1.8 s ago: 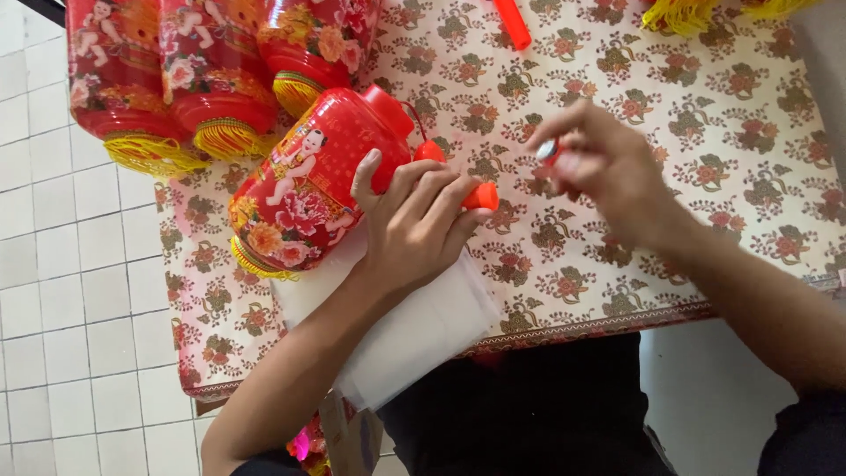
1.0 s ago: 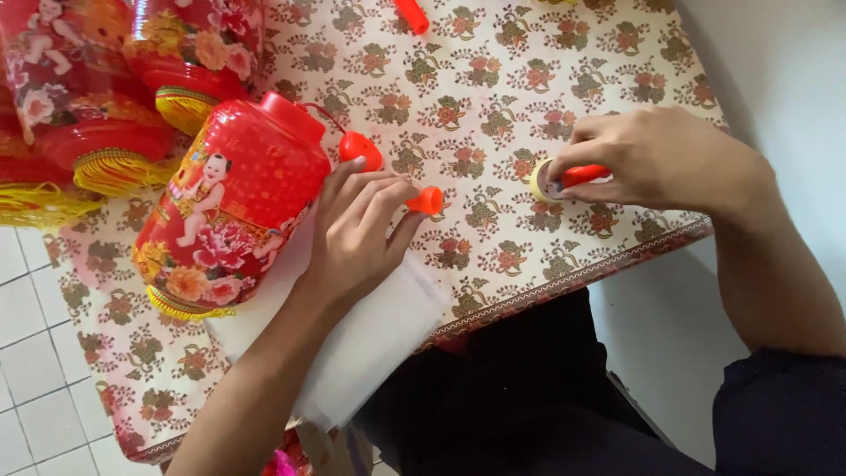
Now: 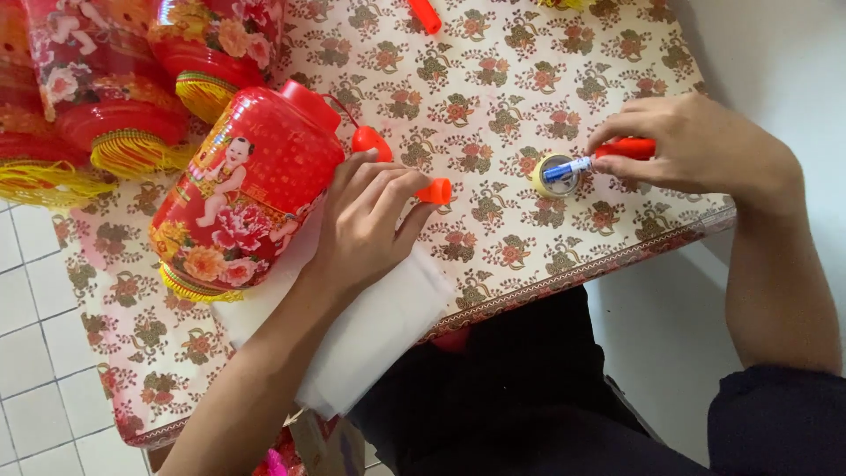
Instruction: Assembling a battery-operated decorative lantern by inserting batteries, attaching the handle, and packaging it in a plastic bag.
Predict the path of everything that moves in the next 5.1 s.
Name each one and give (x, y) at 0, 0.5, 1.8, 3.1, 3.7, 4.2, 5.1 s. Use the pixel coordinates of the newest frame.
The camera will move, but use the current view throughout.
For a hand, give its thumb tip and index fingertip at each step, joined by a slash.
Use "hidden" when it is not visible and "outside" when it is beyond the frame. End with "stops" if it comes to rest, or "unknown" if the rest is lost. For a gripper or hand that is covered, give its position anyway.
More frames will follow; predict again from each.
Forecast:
red tube lantern handle: (628, 148) (588, 172) (474, 163) (476, 178) (469, 174) (463, 177) (462, 170)
left hand: (432, 193)/(422, 186) (430, 195)/(421, 186) (432, 197)/(421, 167) (409, 191)/(422, 171) (407, 193)/(412, 172) (420, 197)/(419, 169) (415, 191)/(420, 165)
right hand: (601, 174)/(590, 154) (576, 185)/(568, 173) (461, 175)/(432, 156) (463, 196)/(450, 173) (454, 179)/(452, 191) (460, 197)/(447, 169) (458, 189)/(441, 162)

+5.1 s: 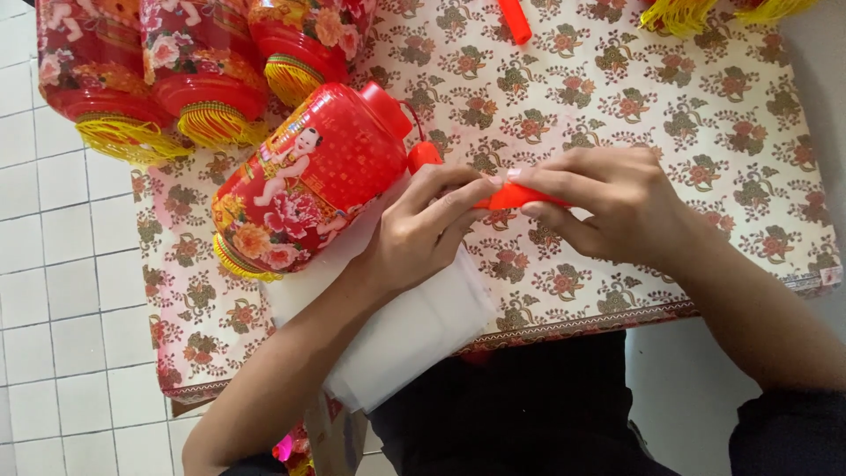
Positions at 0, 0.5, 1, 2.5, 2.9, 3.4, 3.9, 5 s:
red decorated lantern with yellow fringe: (312, 178) (312, 178) (312, 178) (312, 178) (312, 178) (328, 154) (360, 134) (484, 133)
red tube lantern handle: (535, 193) (540, 179) (553, 164) (550, 168) (529, 190) (567, 123) (548, 107) hidden
left hand: (482, 206)/(493, 181) (471, 192)/(479, 170) (466, 189)/(462, 160) (468, 194)/(471, 173) (482, 191)/(488, 181) (420, 184)/(353, 72) (307, 99)/outside (423, 144)/(421, 77)
right hand: (526, 211)/(513, 180) (532, 197)/(541, 165) (586, 155)/(585, 141) (604, 120)/(611, 170) (552, 186)/(537, 175) (606, 128)/(589, 151) (558, 133)/(559, 149) (554, 133)/(555, 97)

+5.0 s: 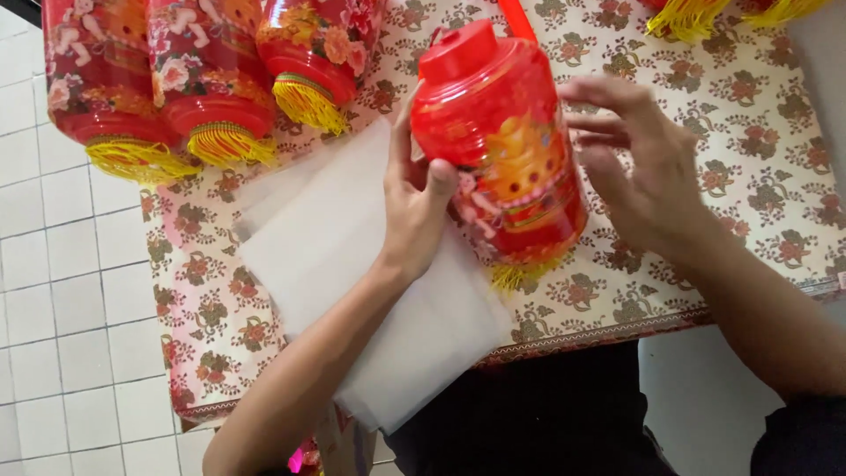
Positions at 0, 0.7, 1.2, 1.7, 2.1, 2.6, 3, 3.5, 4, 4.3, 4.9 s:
red decorated lantern with yellow fringe: (500, 152) (555, 173) (514, 179) (411, 163) (423, 267) (438, 227) (425, 225) (413, 220) (331, 153) (337, 164) (340, 178)
red tube lantern handle: hidden hidden hidden (590, 202) (590, 202) (590, 202) (590, 202) (590, 202) (590, 202) (590, 202) (719, 128)
left hand: (440, 167)/(432, 95) (564, 266)/(491, 162) (556, 261)/(454, 153) (395, 191)/(367, 73) (305, 277)/(435, 160) (370, 298)/(409, 132) (347, 295)/(388, 127) (337, 281)/(380, 114) (261, 225)/(306, 99) (239, 208)/(287, 94) (244, 226)/(281, 117)
right hand: (572, 151)/(567, 112) (624, 80)/(554, 61) (651, 104)/(559, 45) (669, 109)/(588, 133) (534, 163)/(523, 131) (534, 165)/(536, 163) (540, 180)/(532, 161) (539, 145)/(504, 146) (541, 148)/(520, 165) (568, 119)/(548, 132) (597, 152)/(638, 91)

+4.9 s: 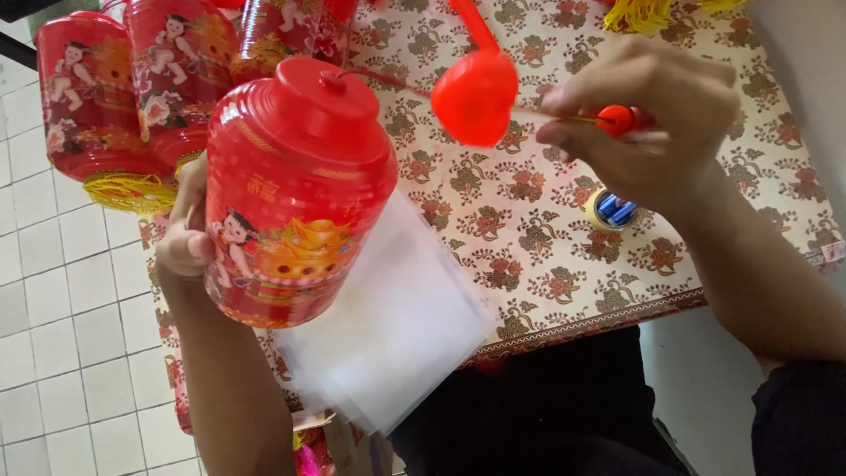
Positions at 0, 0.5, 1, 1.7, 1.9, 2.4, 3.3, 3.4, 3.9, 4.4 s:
red decorated lantern with yellow fringe: (299, 196) (347, 189) (248, 223) (248, 223) (248, 223) (248, 223) (306, 192) (315, 181) (419, 165) (416, 164)
red tube lantern handle: (621, 120) (618, 156) (567, 198) (582, 168) (577, 171) (590, 207) (557, 101) (554, 97) (547, 91) hidden
left hand: (222, 247)/(250, 144) (337, 280)/(302, 133) (473, 207)/(407, 102) (455, 214)/(441, 145) (455, 219)/(445, 149) (410, 208)/(387, 136) (346, 246)/(297, 118) (358, 226)/(279, 124) (346, 153)/(415, 121) (367, 152)/(402, 128)
right hand: (536, 150)/(566, 91) (578, 78)/(584, 73) (504, 144)/(511, 139) (501, 192)/(503, 176) (496, 194)/(503, 183) (524, 176)/(510, 172) (526, 106)/(510, 108) (523, 96)/(504, 98) (521, 75)/(501, 65) (489, 137)/(473, 66)

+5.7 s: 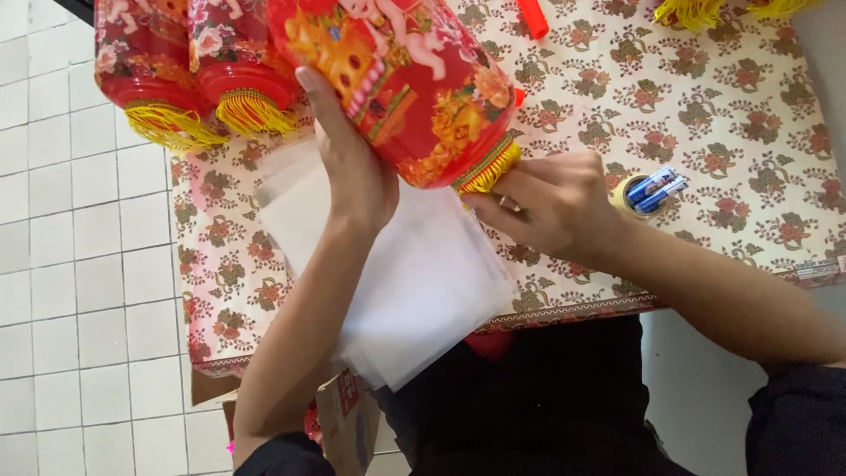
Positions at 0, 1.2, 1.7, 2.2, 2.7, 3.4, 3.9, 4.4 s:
red decorated lantern with yellow fringe: (403, 82) (386, 86) (378, 88) (366, 86) (366, 86) (368, 84) (362, 88) (370, 92)
left hand: (311, 82)/(359, 50) (283, 96)/(320, 49) (285, 102)/(316, 54) (272, 102)/(308, 61) (274, 103)/(310, 58) (274, 99)/(307, 54) (266, 98)/(298, 52) (277, 96)/(308, 55)
right hand: (464, 211)/(490, 191) (502, 173)/(504, 189) (479, 189)/(503, 175) (503, 171)/(501, 183) (476, 181)/(478, 186) (475, 193)/(465, 207) (499, 171)/(506, 203) (467, 194)/(483, 205)

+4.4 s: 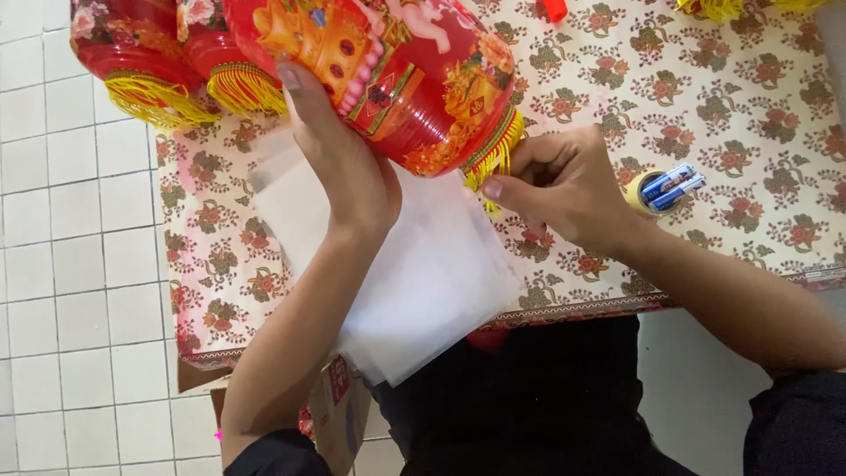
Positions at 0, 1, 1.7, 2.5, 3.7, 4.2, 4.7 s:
red decorated lantern with yellow fringe: (386, 73) (381, 74) (374, 78) (383, 83) (302, 107) (252, 115) (355, 211)
clear plastic bag: (406, 262) (406, 262) (406, 262) (406, 262) (420, 271) (655, 82) outside
left hand: (283, 73)/(315, 28) (263, 69)/(306, 15) (252, 76)/(313, 16) (248, 71)/(327, 9) (157, 27)/(227, 43) (247, 68)/(330, 88) (278, 139)/(356, 173)
right hand: (483, 189)/(500, 200) (507, 153)/(536, 179) (480, 176)/(498, 206) (475, 222)/(492, 246) (486, 211)/(468, 203) (705, 55)/(665, 68) (691, 148)/outside

